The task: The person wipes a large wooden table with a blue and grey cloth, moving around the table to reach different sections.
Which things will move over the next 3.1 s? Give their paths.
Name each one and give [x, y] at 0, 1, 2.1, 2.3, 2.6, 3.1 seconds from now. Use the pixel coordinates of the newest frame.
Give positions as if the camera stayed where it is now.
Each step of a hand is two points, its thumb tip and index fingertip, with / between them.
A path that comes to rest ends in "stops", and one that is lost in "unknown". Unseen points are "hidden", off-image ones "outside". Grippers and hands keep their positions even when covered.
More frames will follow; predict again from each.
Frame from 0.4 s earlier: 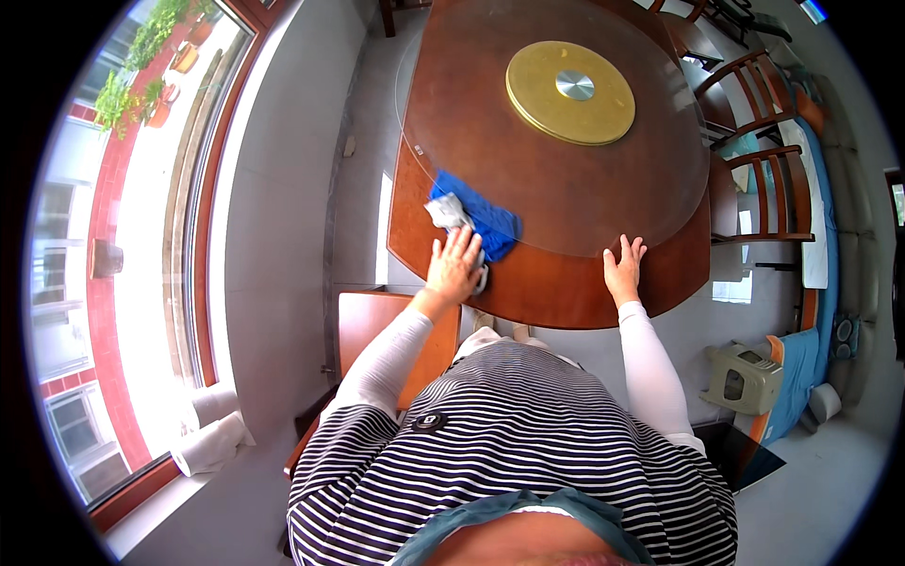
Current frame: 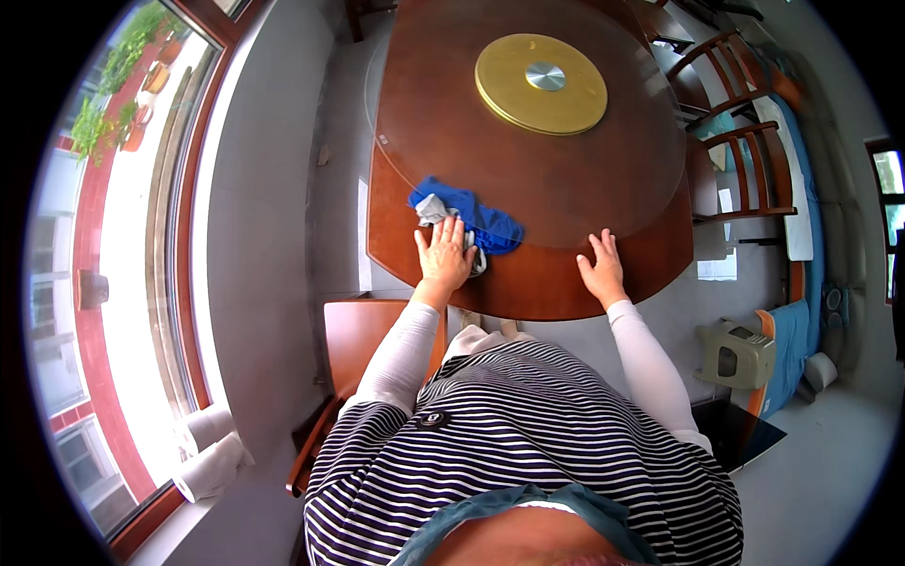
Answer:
blue and grey cloth: [465, 221] [515, 262] [632, 246] [655, 220] [657, 214] [652, 206]
left hand: [473, 247]/[457, 220] [507, 302]/[492, 262] [640, 279]/[635, 247] [669, 248]/[661, 214] [668, 245]/[665, 222] [661, 227]/[666, 199]
right hand: [579, 258]/[592, 235] [576, 301]/[586, 281] [664, 357]/[664, 350] [684, 335]/[683, 327] [711, 342]/[711, 338] [716, 316]/[715, 313]

